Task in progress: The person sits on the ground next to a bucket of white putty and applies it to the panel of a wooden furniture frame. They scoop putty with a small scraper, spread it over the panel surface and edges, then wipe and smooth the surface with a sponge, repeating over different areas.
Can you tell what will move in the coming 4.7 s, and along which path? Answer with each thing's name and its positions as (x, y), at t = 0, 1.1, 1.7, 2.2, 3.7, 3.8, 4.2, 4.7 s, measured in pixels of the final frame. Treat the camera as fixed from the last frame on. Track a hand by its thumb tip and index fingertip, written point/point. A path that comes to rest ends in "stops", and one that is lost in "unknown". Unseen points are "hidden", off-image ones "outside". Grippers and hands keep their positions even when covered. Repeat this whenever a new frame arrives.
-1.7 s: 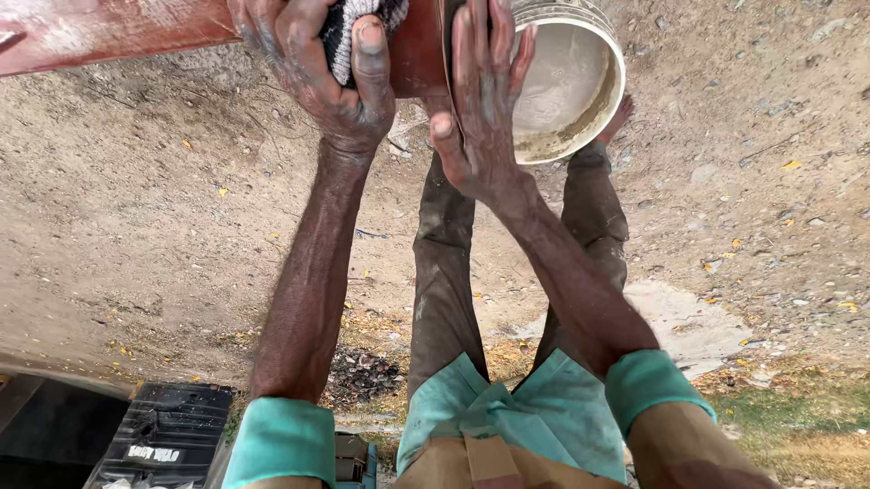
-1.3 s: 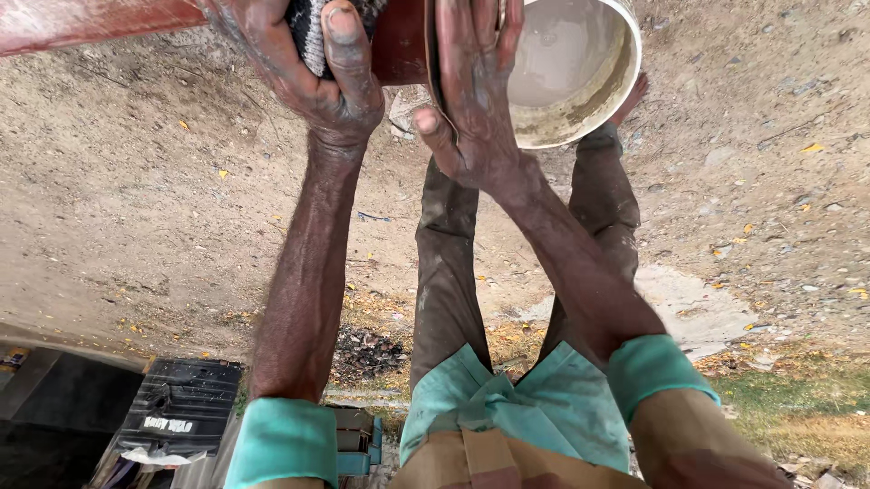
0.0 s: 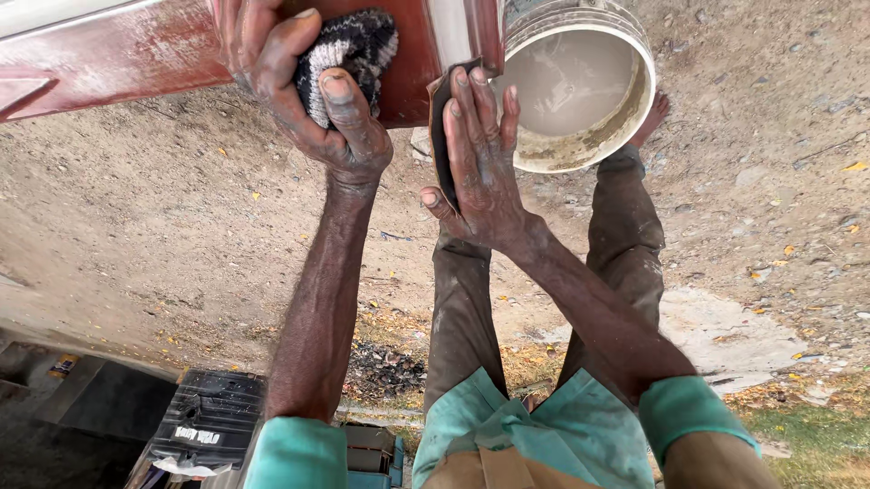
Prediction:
black and white knitted cloth: (347, 57) (327, 61) (322, 68) (296, 81) (329, 58) stops
dark folded sandpaper sheet: (443, 129) (408, 88) (427, 145) (382, 63) (482, 4) outside outside hidden
left hand: (336, 96)/(304, 38) (318, 107)/(284, 42) (309, 111)/(275, 49) (310, 100)/(273, 46) (340, 93)/(298, 35) (340, 90)/(298, 36) (345, 84)/(299, 33) (351, 85)/(301, 35)
right hand: (406, 165)/(434, 65) (395, 170)/(423, 70) (382, 167)/(408, 64) (379, 114)/(400, 38) (471, 43)/outside (516, 11)/outside (544, 2)/outside unknown

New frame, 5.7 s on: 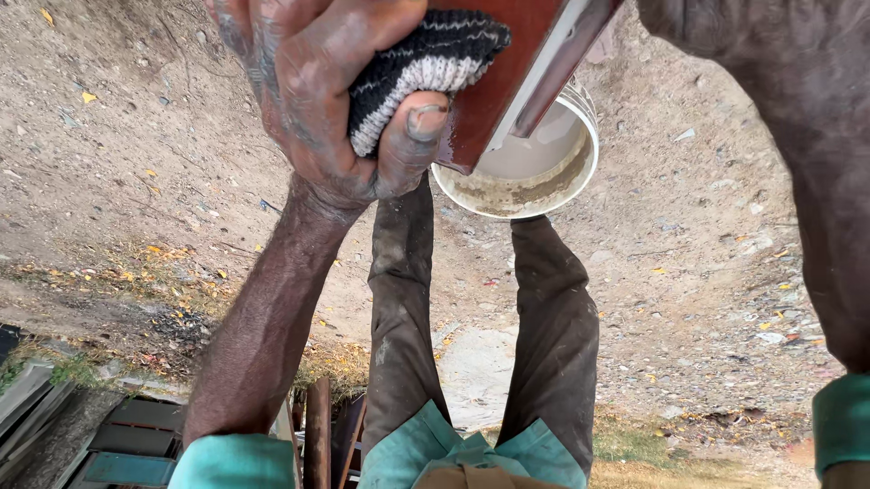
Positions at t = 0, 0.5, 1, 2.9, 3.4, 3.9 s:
black and white knitted cloth: (419, 65) (409, 60) (381, 57) hidden (446, 148) hidden
dark folded sandpaper sheet: hidden (537, 122) (456, 98) (576, 245) (554, 238) (533, 149)
left hand: (449, 113)/(400, 16) (417, 109)/(369, 33) (387, 99)/(352, 17) unknown
right hand: (581, 96)/outside (501, 183)/(545, 93) (407, 176)/(484, 77) (583, 271)/(586, 237) (555, 236)/(554, 216) (531, 152)/(536, 136)

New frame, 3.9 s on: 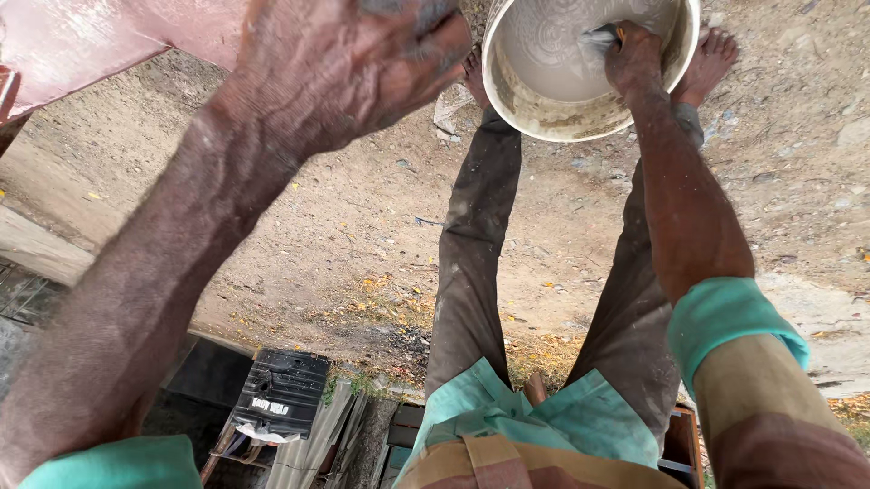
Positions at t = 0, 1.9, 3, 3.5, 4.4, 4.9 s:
black and white knitted cloth: hidden (316, 49) (333, 1) outside outside outside
dark folded sandpaper sheet: (605, 37) (451, 77) outside (417, 27) outside outside
left hand: (445, 92)/(451, 69) (346, 26)/outside (337, 13)/outside (327, 16)/outside (335, 20)/outside (339, 26)/outside
right hand: (603, 41)/(603, 19) (450, 84)/(430, 22) (416, 14)/outside (421, 6)/outside (419, 12)/outside (492, 81)/(452, 47)

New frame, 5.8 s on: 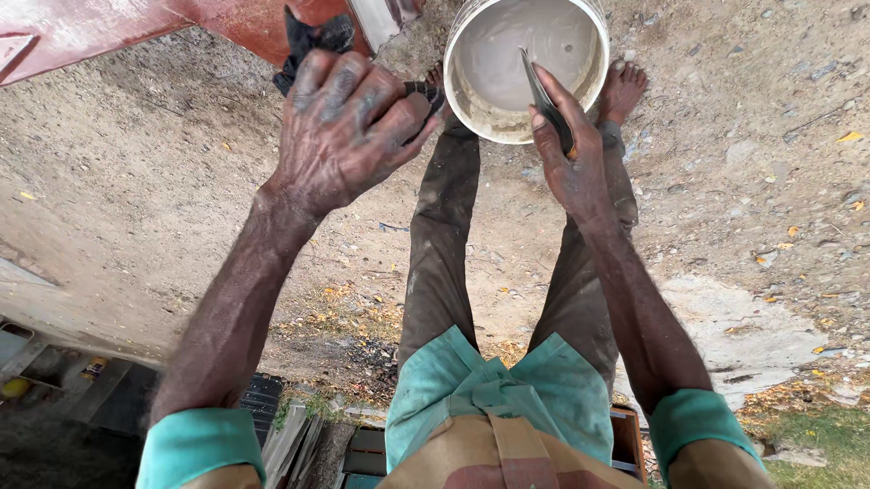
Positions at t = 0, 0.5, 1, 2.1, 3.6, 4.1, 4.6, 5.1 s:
black and white knitted cloth: (315, 43) (270, 9) (277, 14) (271, 8) outside (291, 2) (324, 16) (356, 30)
dark folded sandpaper sheet: (546, 103) (370, 41) (379, 50) (353, 21) (343, 7) (476, 80) (561, 94) (570, 118)
left hand: (410, 114)/(398, 109) (279, 1)/outside (294, 18)/outside (283, 25)/outside outside unknown
right hand: (518, 113)/(524, 67) (364, 88)/outside (355, 71)/outside (343, 54)/outside outside (463, 95)/(461, 40) (566, 112)/(565, 85) (574, 127)/(571, 112)

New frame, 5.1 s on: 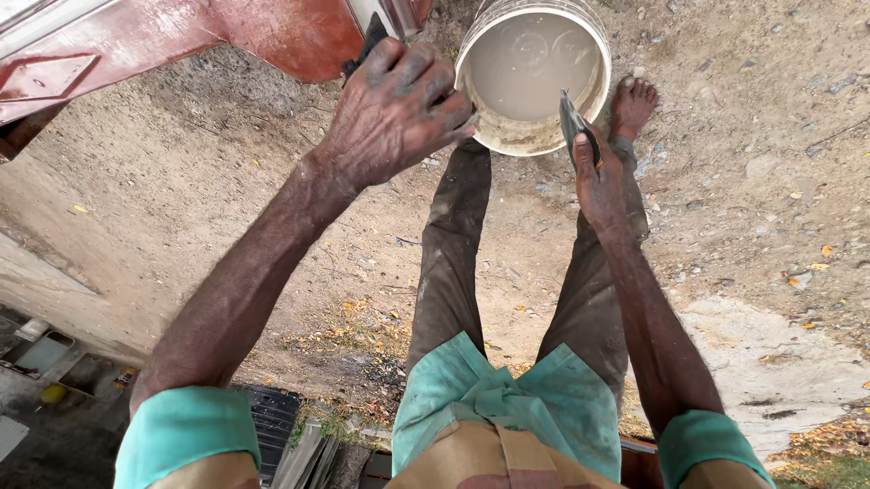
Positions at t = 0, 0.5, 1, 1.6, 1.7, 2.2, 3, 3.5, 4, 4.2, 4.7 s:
black and white knitted cloth: (370, 43) (403, 49) (476, 75) (533, 95) (535, 96) (486, 78) (430, 79) (405, 38) outside outside outside
dark folded sandpaper sheet: (576, 128) (568, 129) (556, 143) (547, 86) (557, 79) (557, 122) (499, 47) (406, 18) (407, 37) (390, 69) (414, 16)
left hand: (470, 126)/(456, 100) (451, 97)/(448, 87) (408, 38)/(403, 19) (551, 83)/(534, 64) (555, 71)/(540, 69) (490, 127)/(505, 83) (444, 117)/(443, 85) (407, 52)/outside (374, 1)/outside outside outside
right hand: (579, 136)/(578, 123) (574, 142)/(578, 130) (557, 141)/(561, 124) (540, 81)/(538, 67) (544, 82)/(547, 80) (558, 119)/(562, 100) (506, 69)/(510, 42) (384, 52)/outside (392, 63)/outside (392, 72)/(407, 10) (394, 45)/outside

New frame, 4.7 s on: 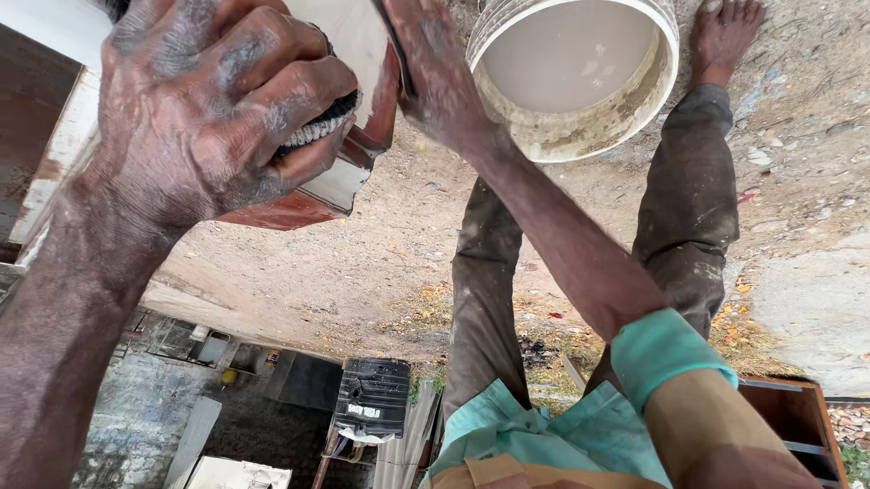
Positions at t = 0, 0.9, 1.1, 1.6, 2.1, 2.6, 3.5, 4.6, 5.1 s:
dark folded sandpaper sheet: (397, 48) (375, 149) (395, 26) (371, 171) (394, 33) (380, 129) (398, 42) (370, 149) (391, 63)
left hand: (309, 120)/(323, 91) (303, 119)/(319, 84) (304, 124)/(322, 78) (309, 116)/(321, 82) (309, 120)/(324, 76) (307, 124)/(315, 87) (290, 132)/(305, 89) (300, 128)/(311, 83) (293, 141)/(310, 84)
right hand: (387, 82)/(391, 5) (386, 133)/(384, 79) (378, 75)/outside (382, 155)/(378, 102) (370, 95)/(380, 7) (390, 122)/(384, 68) (375, 120)/(384, 29) (376, 140)/(375, 80) (386, 111)/(387, 22)

